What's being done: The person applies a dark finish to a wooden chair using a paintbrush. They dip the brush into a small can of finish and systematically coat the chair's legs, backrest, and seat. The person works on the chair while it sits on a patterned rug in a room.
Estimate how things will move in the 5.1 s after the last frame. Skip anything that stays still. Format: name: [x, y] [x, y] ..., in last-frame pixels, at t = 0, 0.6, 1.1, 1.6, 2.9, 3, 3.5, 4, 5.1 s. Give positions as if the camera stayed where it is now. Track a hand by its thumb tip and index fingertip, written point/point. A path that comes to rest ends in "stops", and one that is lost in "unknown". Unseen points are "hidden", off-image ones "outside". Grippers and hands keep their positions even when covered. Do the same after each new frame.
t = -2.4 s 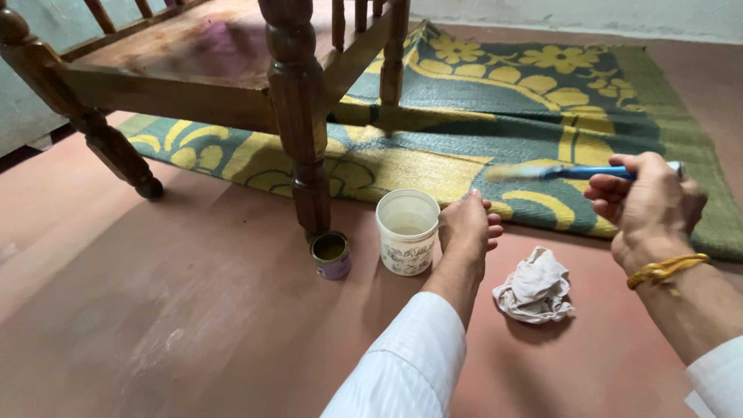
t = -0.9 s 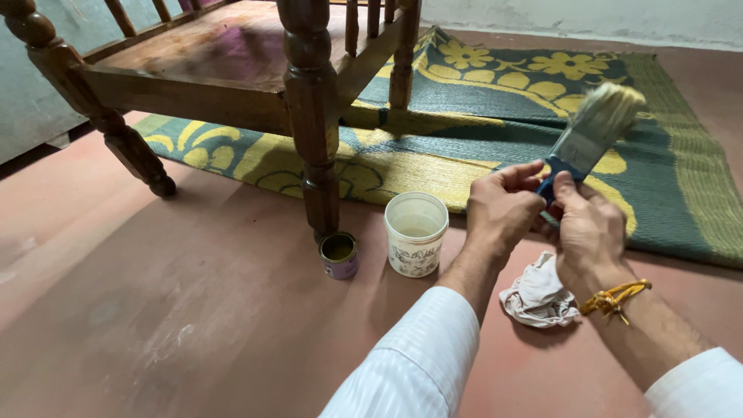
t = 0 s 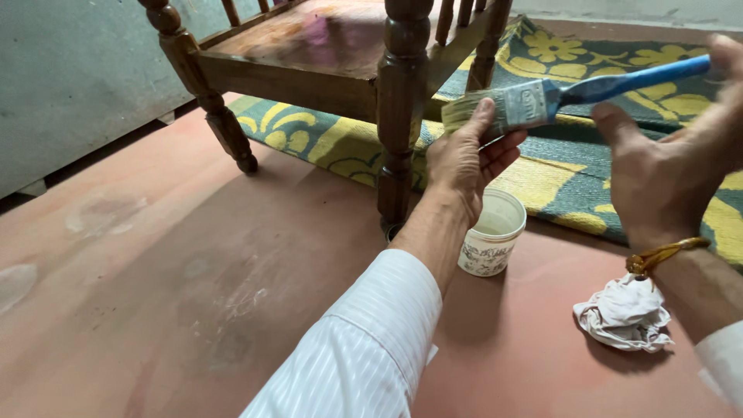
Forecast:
blue-handled paintbrush: [563, 96] [527, 110] [499, 134] [638, 126] [509, 182] [510, 187] [507, 200] [506, 207] [658, 44]
small purple can of finish: [394, 232] [394, 232] [394, 232] [394, 232] [394, 232] [394, 232] [406, 231] [407, 235] [480, 134]
left hand: [490, 102]/[497, 112] [406, 113]/[421, 137] [378, 135]/[392, 146] [513, 83]/[511, 103] [428, 200]/[391, 184] [430, 214]/[387, 194] [433, 256]/[394, 211] [431, 258]/[390, 222] [509, 152]/[455, 121]
right hand: [605, 122]/[690, 71] [505, 88]/[510, 93] [469, 126]/[459, 118] [610, 113]/[598, 111] [480, 173]/[478, 170] [482, 179]/[484, 173] [477, 196]/[481, 189] [481, 201]/[483, 195] [647, 26]/[640, 32]

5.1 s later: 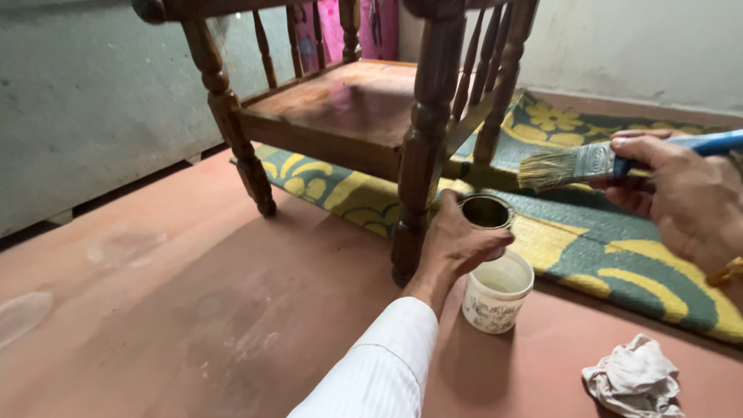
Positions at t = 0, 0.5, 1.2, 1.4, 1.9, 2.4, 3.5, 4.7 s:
blue-handled paintbrush: [633, 157] outside outside outside outside outside [733, 75] [741, 68]
small purple can of finish: [486, 226] [602, 122] [599, 157] [585, 161] [553, 152] [558, 159] [615, 158] [623, 156]
left hand: [511, 233]/[464, 200] [623, 137]/[543, 109] [635, 176]/[559, 139] [621, 178]/[543, 144] [579, 169]/[517, 138] [590, 172]/[510, 146] [657, 171]/[580, 144] [666, 169]/[588, 141]
right hand: [623, 143]/[618, 145] outside outside outside outside outside [736, 46]/[710, 70] [709, 61]/[706, 57]

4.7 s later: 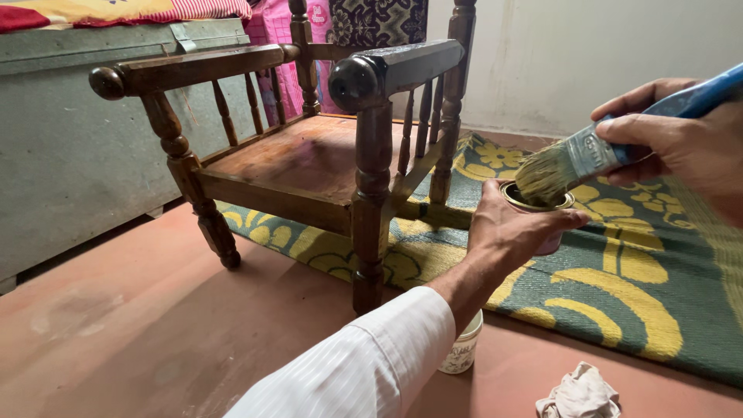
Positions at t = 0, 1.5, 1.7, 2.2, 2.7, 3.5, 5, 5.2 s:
blue-handled paintbrush: [633, 131] [627, 116] [638, 117] [636, 115] [629, 116] [612, 107] [616, 102] [642, 103]
small purple can of finish: [537, 216] [541, 220] [555, 223] [551, 225] [562, 227] [548, 227] [555, 228] [553, 224]
left hand: [584, 218]/[522, 190] [589, 223]/[521, 191] [600, 230]/[531, 196] [600, 232]/[535, 200] [614, 235]/[541, 194] [601, 233]/[530, 198] [609, 232]/[538, 196] [602, 230]/[534, 198]
right hand: [606, 125]/[606, 120] [589, 128]/[589, 122] [593, 126]/[587, 117] [588, 121]/[587, 119] [581, 134]/[581, 131] [581, 121]/[584, 120] [582, 118]/[581, 120] [600, 115]/[601, 116]

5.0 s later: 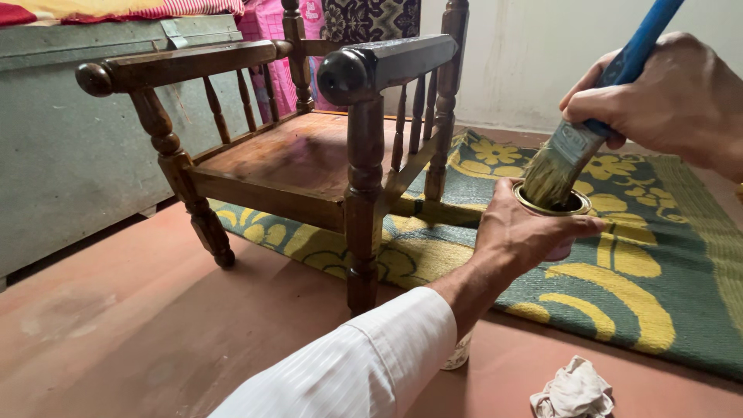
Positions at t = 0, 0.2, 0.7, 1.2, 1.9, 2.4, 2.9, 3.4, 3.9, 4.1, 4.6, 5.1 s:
blue-handled paintbrush: [609, 93] [635, 93] [639, 88] [644, 68] [611, 107] [621, 86] [635, 91] [641, 88] [652, 79] [644, 74] [649, 28] outside
small purple can of finish: [550, 219] [548, 215] [544, 218] [544, 215] [539, 215] [537, 216] [538, 212] [525, 203] [524, 197] [519, 192] [513, 151] outside
left hand: [603, 222]/[533, 188] [596, 220]/[529, 190] [595, 224]/[525, 189] [591, 221]/[528, 186] [585, 224]/[518, 190] [585, 222]/[520, 192] [586, 220]/[517, 189] [574, 210]/[508, 175] [575, 199]/[507, 170] [569, 196]/[504, 171] [565, 152]/[502, 125] outside
right hand: [576, 109]/[575, 111] [593, 106]/[595, 107] [591, 102]/[593, 99] [610, 57]/[599, 55] [568, 127]/[568, 125] [580, 103]/[582, 102] [585, 111]/[585, 110] [593, 108]/[589, 110] [600, 90]/[597, 88] [587, 101]/[582, 100] [595, 49]/[587, 61] outside

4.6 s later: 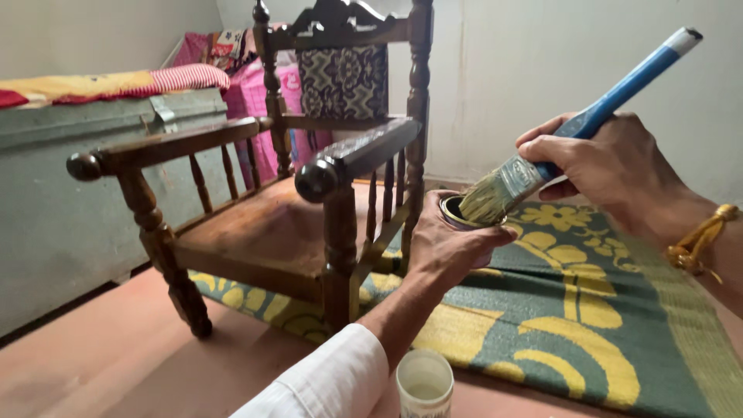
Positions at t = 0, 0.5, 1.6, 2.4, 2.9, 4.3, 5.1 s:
blue-handled paintbrush: [575, 130] outside hidden outside outside outside outside
small purple can of finish: [470, 226] outside outside outside outside outside outside
left hand: [514, 233]/[461, 200] outside unknown
right hand: [530, 146]/[526, 152] outside unknown

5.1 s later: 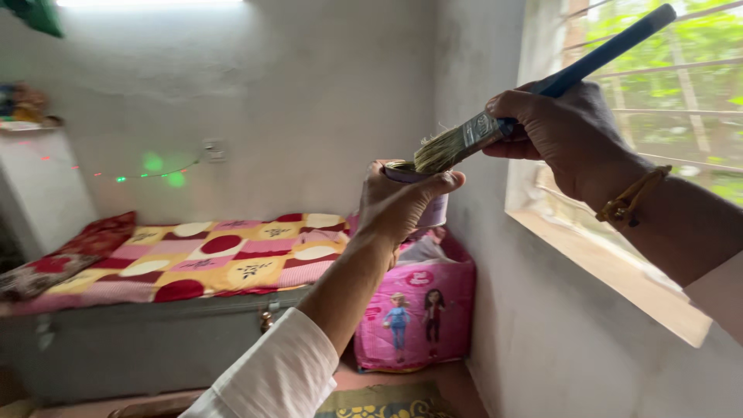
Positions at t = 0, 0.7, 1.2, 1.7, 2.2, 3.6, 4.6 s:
blue-handled paintbrush: [540, 93] [453, 73] [386, 83] [295, 92] [196, 122] outside outside
small purple can of finish: [417, 194] [386, 138] [341, 132] [257, 144] [161, 180] outside outside
left hand: [459, 176]/[431, 178] [412, 124]/[380, 122] [361, 120]/[336, 116] [277, 130]/[243, 131] [183, 160]/[132, 167] outside outside
right hand: [497, 99]/[498, 111] [430, 75]/[431, 84] [369, 84]/[368, 91] [281, 94]/[278, 100] [180, 124]/[179, 130] outside outside

